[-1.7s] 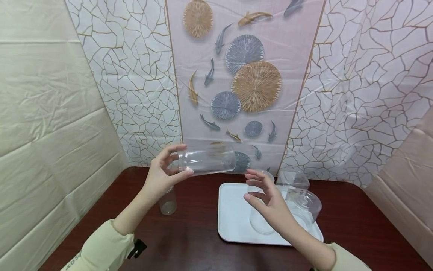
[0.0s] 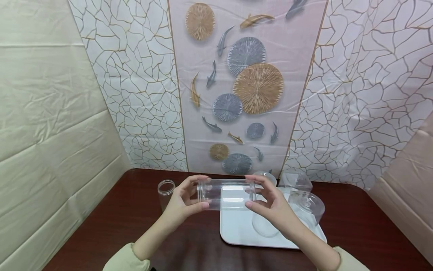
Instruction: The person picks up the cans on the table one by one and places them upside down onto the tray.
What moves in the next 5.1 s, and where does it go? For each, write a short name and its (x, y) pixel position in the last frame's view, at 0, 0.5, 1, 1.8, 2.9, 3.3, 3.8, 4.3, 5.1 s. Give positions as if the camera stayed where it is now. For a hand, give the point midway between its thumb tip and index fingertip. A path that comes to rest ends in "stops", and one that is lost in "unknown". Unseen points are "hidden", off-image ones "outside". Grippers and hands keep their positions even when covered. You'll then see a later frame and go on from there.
clear plastic can: (227, 194) (226, 195) (224, 194) (226, 196) (229, 192) (229, 188) (230, 184) (235, 183) (235, 181)
left hand: (213, 190) (213, 194) (211, 195) (204, 199) (189, 205) (188, 206) (190, 208) stops
right hand: (249, 188) (250, 189) (247, 185) (247, 185) (237, 184) (234, 178) (234, 173) (237, 173) (232, 174)

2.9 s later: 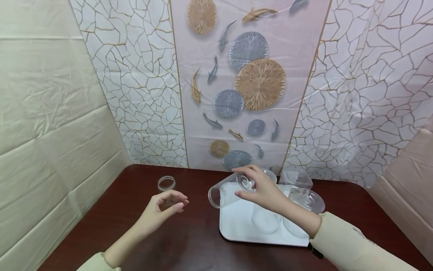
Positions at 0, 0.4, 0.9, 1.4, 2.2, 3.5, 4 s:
clear plastic can: (230, 189) (229, 185) (231, 181) (236, 180) stops
left hand: (189, 201) (189, 203) (190, 205) (190, 205) (192, 207) (191, 209) (191, 211)
right hand: (237, 181) (234, 175) (234, 170) (238, 170) (233, 171) stops

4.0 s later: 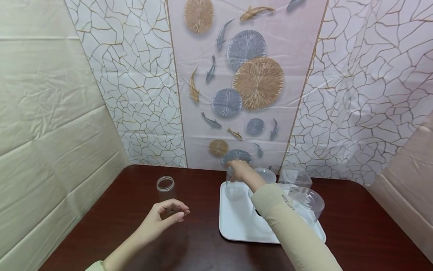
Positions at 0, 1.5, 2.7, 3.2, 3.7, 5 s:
left hand: (190, 211) (191, 204) (187, 191) (181, 181) (179, 182) (177, 192)
right hand: (232, 173) (231, 167) (260, 172) (271, 181) (280, 190) (266, 199)

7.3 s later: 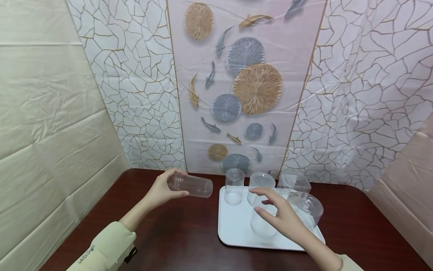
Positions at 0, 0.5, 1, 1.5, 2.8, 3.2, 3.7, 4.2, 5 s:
slim clear plastic can: (191, 185) (201, 187) (210, 193) (218, 195) (223, 203) (224, 201) (229, 201) (231, 209) (235, 209)
left hand: (193, 184) (200, 187) (207, 191) (213, 194) (218, 202) (214, 199) (206, 198) (203, 201) (186, 200)
right hand: (256, 198) (255, 197) (251, 194) (251, 193) (247, 201) (249, 197) (252, 195) (245, 198) (240, 197)

